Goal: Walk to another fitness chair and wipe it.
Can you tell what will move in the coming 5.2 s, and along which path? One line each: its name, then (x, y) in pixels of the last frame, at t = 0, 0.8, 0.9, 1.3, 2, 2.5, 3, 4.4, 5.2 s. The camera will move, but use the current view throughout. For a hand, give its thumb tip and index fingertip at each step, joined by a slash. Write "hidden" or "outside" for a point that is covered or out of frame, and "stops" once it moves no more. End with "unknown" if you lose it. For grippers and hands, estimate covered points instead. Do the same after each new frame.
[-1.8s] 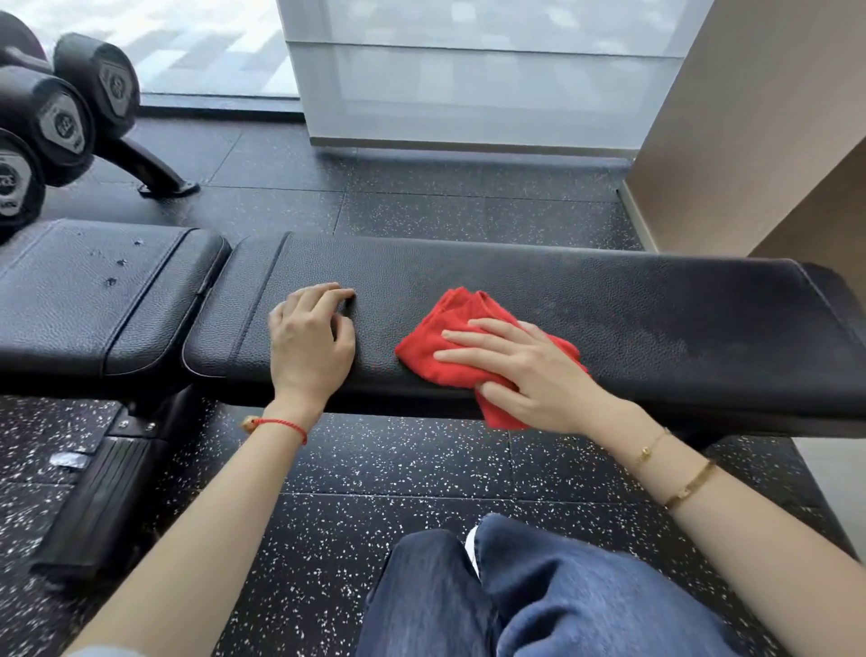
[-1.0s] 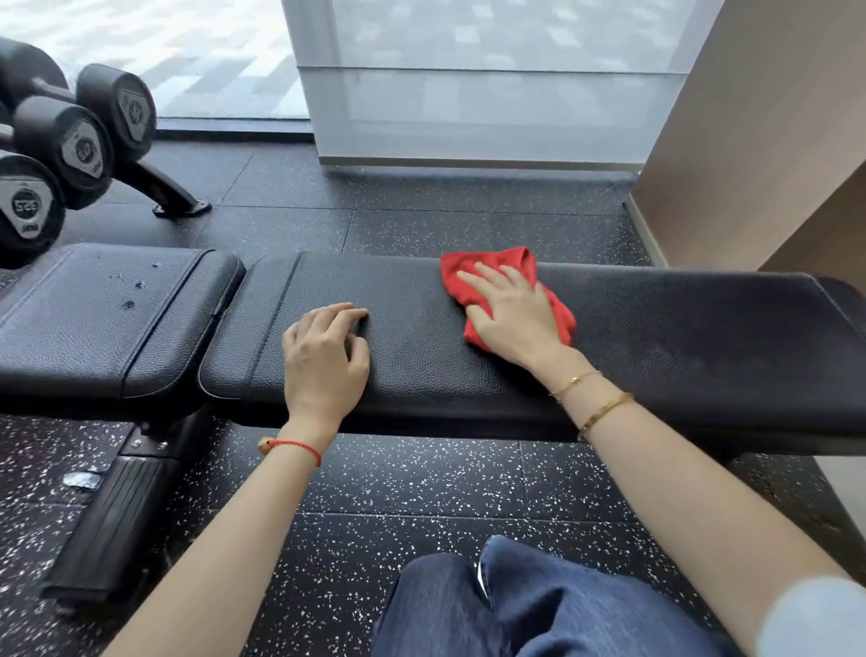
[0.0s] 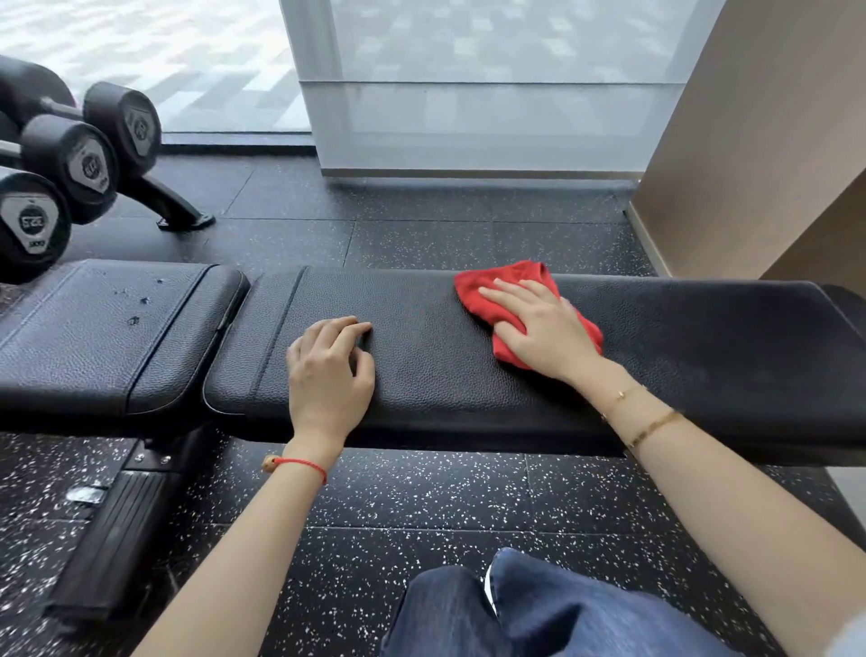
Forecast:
red cloth: (521, 312) (512, 315) (497, 337) (556, 311) (552, 314) (605, 332) (616, 374) (680, 340) (726, 349)
left hand: (359, 354)/(363, 330) (368, 351)/(365, 330) (368, 350)/(365, 330) (369, 354)/(364, 331) (368, 355)/(366, 332) (369, 354)/(365, 331) (524, 352)/(525, 330) (545, 359)/(542, 344) (592, 362)/(568, 334)
right hand: (497, 323)/(483, 288) (480, 336)/(467, 297) (477, 364)/(453, 323) (523, 320)/(516, 286) (517, 327)/(507, 290) (575, 344)/(566, 306) (593, 391)/(577, 345) (655, 362)/(630, 322) (701, 375)/(677, 331)

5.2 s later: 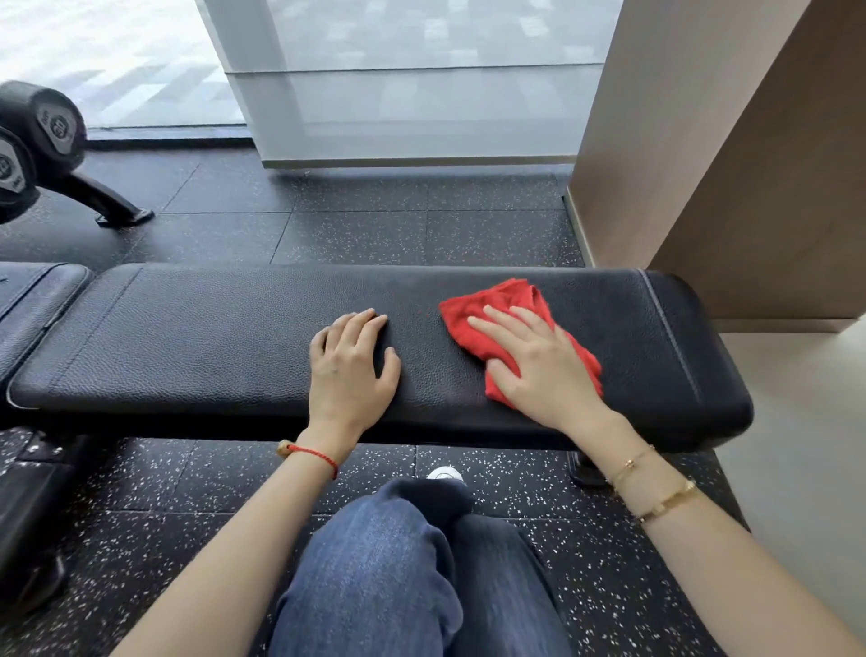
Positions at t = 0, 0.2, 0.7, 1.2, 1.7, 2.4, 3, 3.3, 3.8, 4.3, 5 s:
red cloth: (517, 336) (536, 300) (566, 332) (519, 355) (672, 320) (608, 318) (440, 337) (430, 319) (264, 307) (230, 306) (171, 281)
left hand: (388, 351)/(378, 324) (389, 351)/(379, 323) (390, 352)/(380, 323) (392, 352)/(382, 324) (438, 348)/(434, 327) (413, 357)/(420, 343) (212, 392)/(226, 372) (126, 395)/(139, 371) (46, 358)/(53, 332) (77, 344)/(83, 327) (61, 344)/(69, 331)
right hand: (491, 362)/(475, 319) (502, 308)/(498, 274) (539, 353)/(526, 311) (489, 384)/(474, 340) (635, 322)/(637, 289) (571, 332)/(569, 292) (416, 360)/(397, 322) (400, 339)/(387, 300) (223, 321)/(225, 285) (206, 319)/(198, 285) (150, 296)/(138, 264)

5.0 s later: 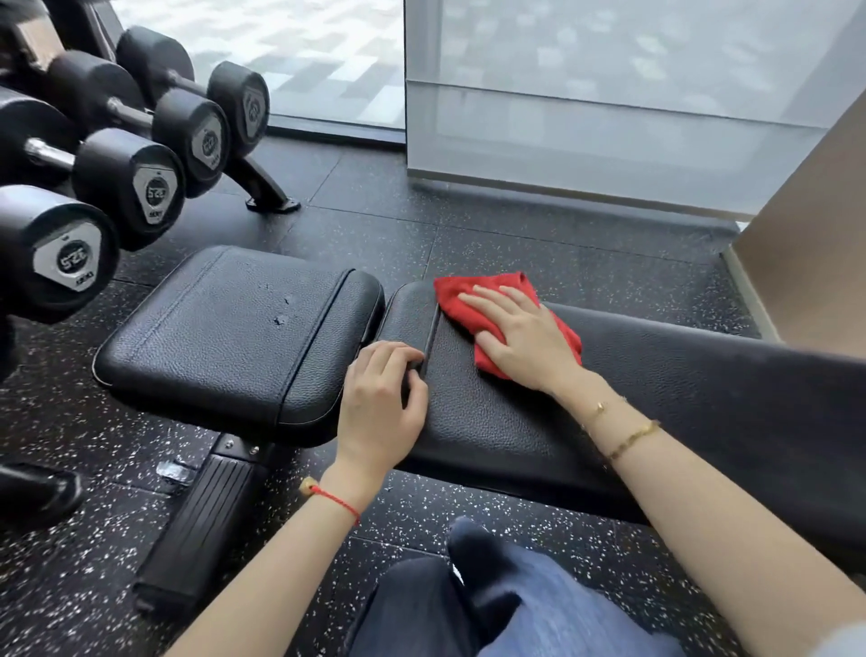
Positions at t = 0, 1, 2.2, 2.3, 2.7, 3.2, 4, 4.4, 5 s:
red cloth: (502, 321) (405, 350) (310, 271) (278, 275) (268, 262) (305, 299) (332, 325) (255, 303) (243, 295)
left hand: (409, 377)/(414, 363) (255, 377)/(256, 347) (198, 343)/(202, 324) (198, 345)/(201, 324) (198, 345)/(202, 323) (199, 348)/(201, 327) (221, 360)/(209, 335) (224, 378)/(204, 356) (223, 377)/(205, 356)
right hand: (478, 333)/(463, 295) (397, 378)/(361, 353) (282, 283)/(262, 258) (254, 292)/(227, 268) (239, 275)/(217, 250) (285, 323)/(256, 293) (319, 351)/(284, 317) (245, 331)/(202, 309) (239, 323)/(194, 301)

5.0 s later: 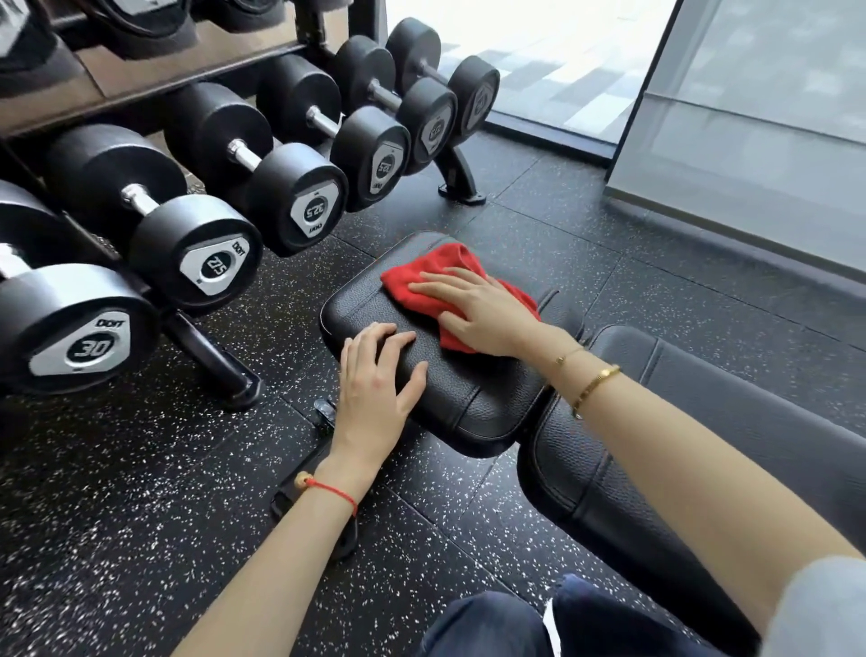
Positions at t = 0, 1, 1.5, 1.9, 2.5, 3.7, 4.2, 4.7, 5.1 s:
red cloth: (455, 293) (612, 401) (705, 418) (844, 542) outside outside outside outside outside
left hand: (420, 365)/(409, 340) (521, 370)/(518, 352) (574, 398)/(581, 378) (653, 442)/(662, 422) (648, 445)/(655, 427) (642, 451)/(655, 428) (733, 504)/(747, 479) (735, 513)/(745, 488) outside
right hand: (443, 318)/(412, 286) (579, 426)/(558, 377) (663, 419)/(661, 367) (785, 539)/(786, 475) (838, 574)/(843, 504) outside outside outside outside

